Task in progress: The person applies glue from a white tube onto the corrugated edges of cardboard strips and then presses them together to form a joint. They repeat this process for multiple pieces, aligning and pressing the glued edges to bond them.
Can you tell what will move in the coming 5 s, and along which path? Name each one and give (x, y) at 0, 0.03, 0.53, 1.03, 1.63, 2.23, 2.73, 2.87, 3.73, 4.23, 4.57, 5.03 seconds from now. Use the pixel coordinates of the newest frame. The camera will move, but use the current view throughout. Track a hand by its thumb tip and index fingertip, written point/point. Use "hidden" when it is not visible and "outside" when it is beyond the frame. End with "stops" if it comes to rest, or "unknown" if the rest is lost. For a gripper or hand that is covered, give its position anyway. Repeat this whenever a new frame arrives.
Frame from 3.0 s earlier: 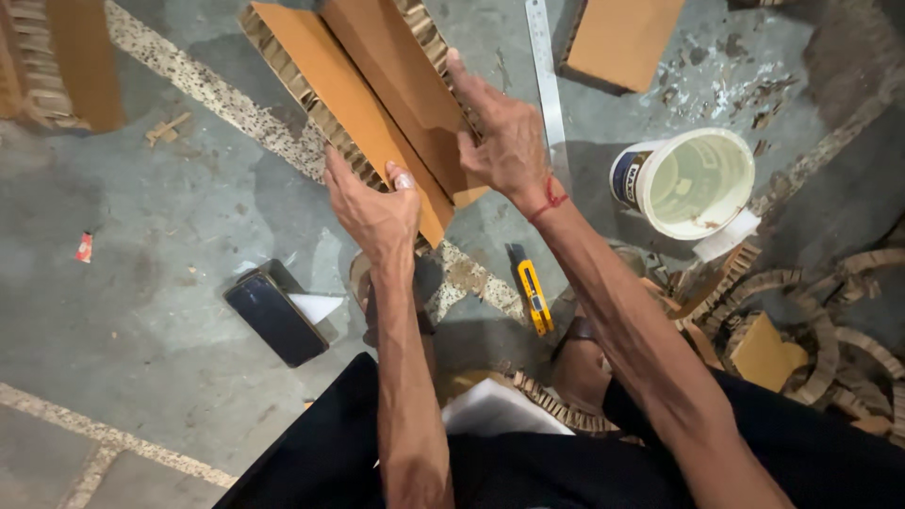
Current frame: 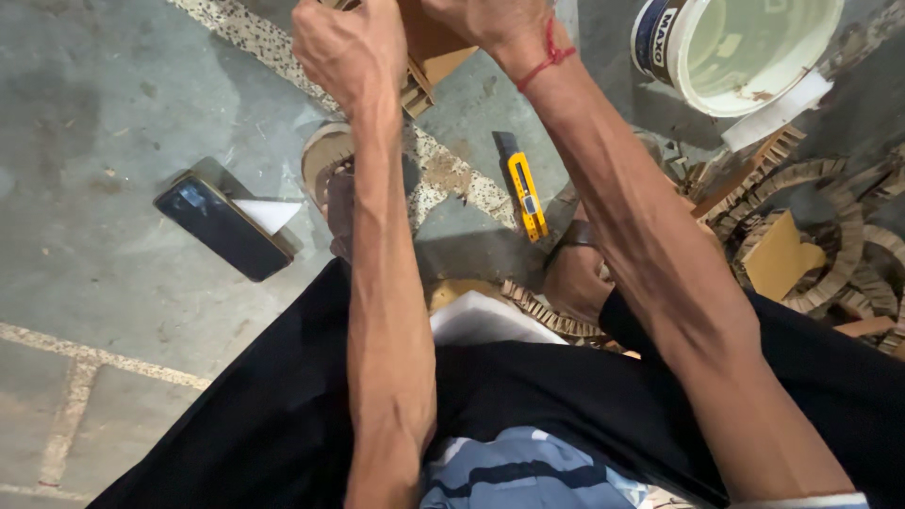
honeycomb cardboard strip: (382, 49) (382, 49) (381, 41) outside outside outside outside outside outside outside outside outside
flat brown cardboard panel: (445, 59) (445, 59) (445, 59) hidden hidden hidden outside outside outside outside outside outside
left hand: outside/(348, 3) outside/(349, 7) outside/(350, 14) outside/(344, 9) outside/(353, 21) outside/(362, 18) outside/(369, 2) outside (437, 16)/outside (434, 7)/outside stops

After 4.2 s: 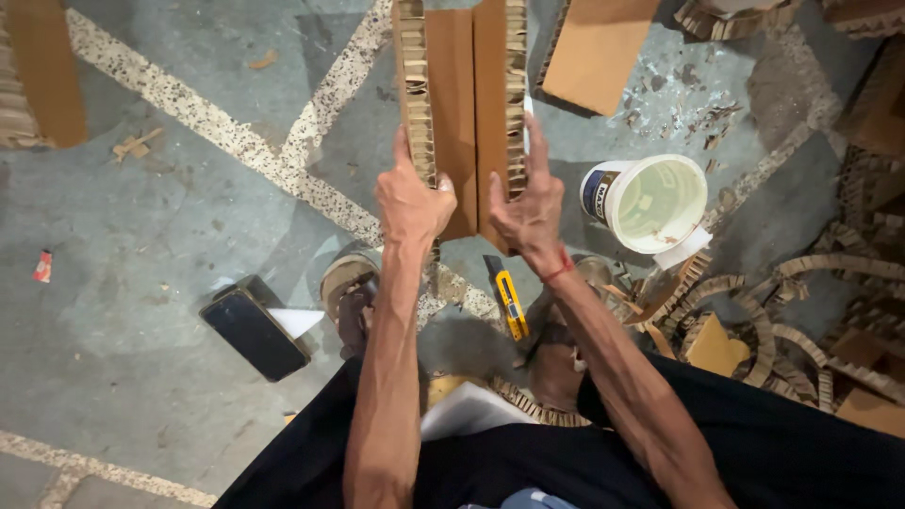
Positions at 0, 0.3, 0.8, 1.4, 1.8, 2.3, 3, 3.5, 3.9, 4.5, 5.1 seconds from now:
honeycomb cardboard strip: (417, 113) (414, 109) (413, 112) (421, 118) (421, 122) (421, 141) (423, 157) (428, 163) (423, 149) (425, 147) (428, 143)
honeycomb cardboard strip: (505, 110) (504, 110) (499, 105) (498, 108) (500, 112) (495, 134) (503, 174) (506, 175) (501, 158) (502, 152) (504, 149)
flat brown cardboard panel: (452, 122) (452, 119) (456, 116) (457, 112) (456, 121) (453, 142) (461, 165) stops
left hand: (439, 172)/(398, 120) (439, 170)/(399, 117) (441, 172)/(398, 119) (445, 174)/(394, 123) (444, 177)/(394, 127) (440, 175)/(390, 126) (437, 167)/(413, 134) (444, 164)/(422, 153) (441, 165)/(408, 124) (442, 164)/(405, 120) (441, 167)/(398, 121)
right hand: (497, 170)/(536, 110) (495, 171)/(528, 112) (483, 160)/(523, 105) (483, 158)/(519, 109) (484, 159)/(520, 110) (483, 158)/(518, 108) (542, 171)/(543, 139) (502, 245)/(505, 226) (503, 243)/(498, 225) (499, 243)/(494, 232) (500, 243)/(493, 233)

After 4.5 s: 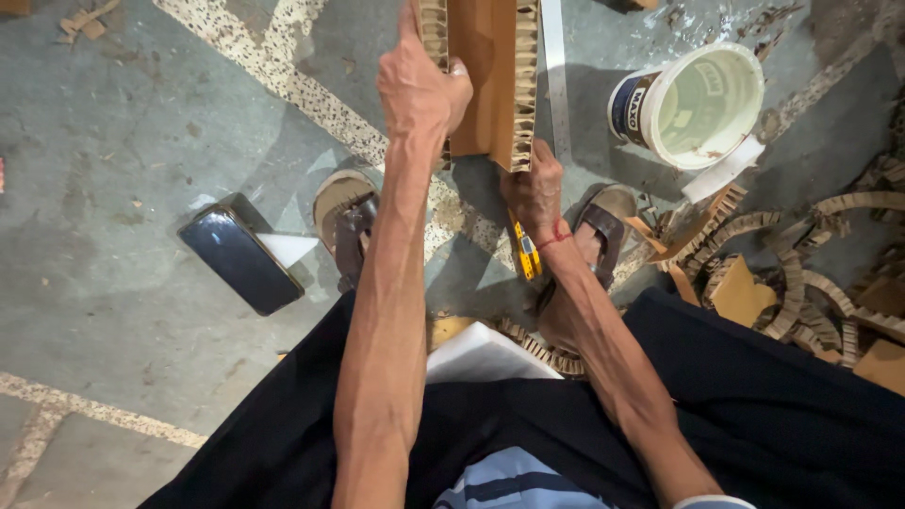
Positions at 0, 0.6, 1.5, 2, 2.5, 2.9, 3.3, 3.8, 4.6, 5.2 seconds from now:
honeycomb cardboard strip: (433, 40) (435, 37) (430, 26) (428, 23) (426, 6) outside outside outside outside (414, 1)
honeycomb cardboard strip: (518, 54) (520, 49) (516, 33) (524, 17) outside outside outside outside outside (505, 4)
flat brown cardboard panel: (472, 54) (472, 54) (472, 54) (468, 19) outside outside outside outside outside (458, 2)
left hand: (450, 61)/(411, 3) (449, 67)/(402, 7) (447, 67)/(402, 3) (450, 64)/outside (448, 64)/outside (460, 45)/(395, 1) (467, 27)/(401, 9) outside stops
right hand: (508, 160)/(503, 147) (508, 161)/(502, 147) (538, 40)/outside (509, 9)/outside (502, 4)/outside (496, 14)/outside (494, 18)/outside (490, 24)/outside (494, 26)/(519, 1) (490, 26)/(517, 3)

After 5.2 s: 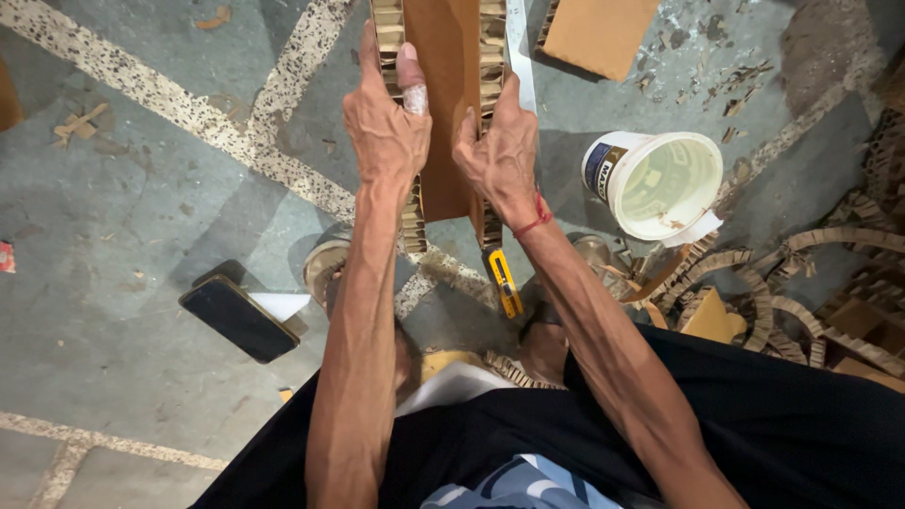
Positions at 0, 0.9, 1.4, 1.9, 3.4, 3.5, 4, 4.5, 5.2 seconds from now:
honeycomb cardboard strip: (396, 92) (403, 102) (416, 102) stops
honeycomb cardboard strip: (488, 85) (491, 100) (490, 104) stops
flat brown cardboard panel: (440, 91) (446, 103) stops
left hand: (411, 52)/(368, 18) (414, 51)/(374, 20) (428, 45)/(395, 23) (425, 44)/(391, 16) (422, 49)/(407, 38) (423, 48)/(407, 38) (424, 48)/(404, 38) (421, 49)/(407, 34) (421, 46)/(390, 16)
right hand: (473, 108)/(500, 86) (480, 110)/(510, 70) (483, 107)/(511, 63) (481, 109)/(515, 67) (481, 109)/(508, 78) (482, 109)/(510, 76) (482, 111)/(509, 77) (481, 110)/(507, 79) (480, 107)/(510, 68)

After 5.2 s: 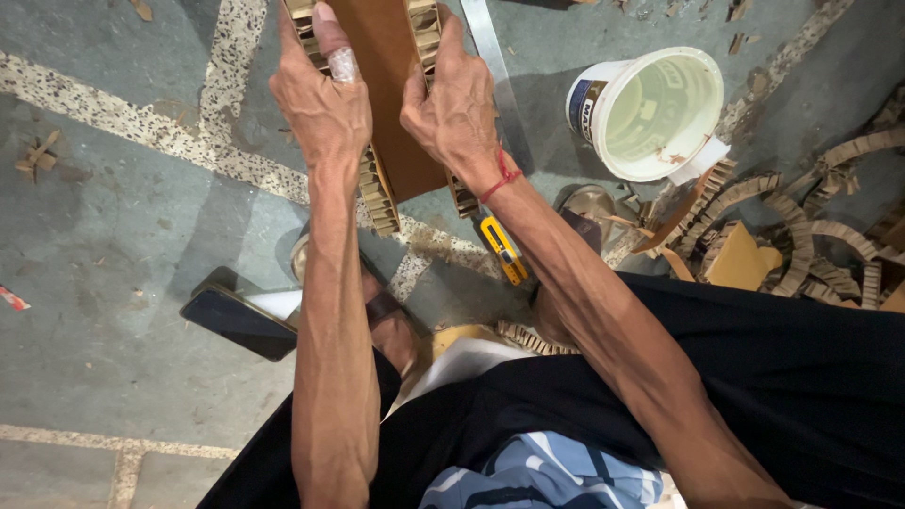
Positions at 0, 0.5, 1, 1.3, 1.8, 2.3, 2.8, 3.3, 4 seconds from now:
honeycomb cardboard strip: (430, 62) (428, 59) (429, 60) (429, 59) (430, 58) (431, 58) (440, 53) (439, 60) (437, 43)
flat brown cardboard panel: (385, 76) (384, 73) (385, 74) (385, 73) (384, 72) (385, 73) (394, 71) (391, 76) (387, 57)
left hand: (323, 12)/outside (321, 11)/outside (323, 11)/outside (323, 9)/outside (322, 10)/outside (323, 6)/outside outside (376, 101)/(316, 76) (372, 101)/(326, 83)
right hand: (420, 65)/(442, 12) (419, 64)/(441, 9) (421, 64)/(444, 12) (421, 63)/(444, 9) (420, 62)/(442, 5) (420, 63)/(444, 13) (423, 55)/outside (430, 109)/(489, 28) (436, 103)/(472, 29)

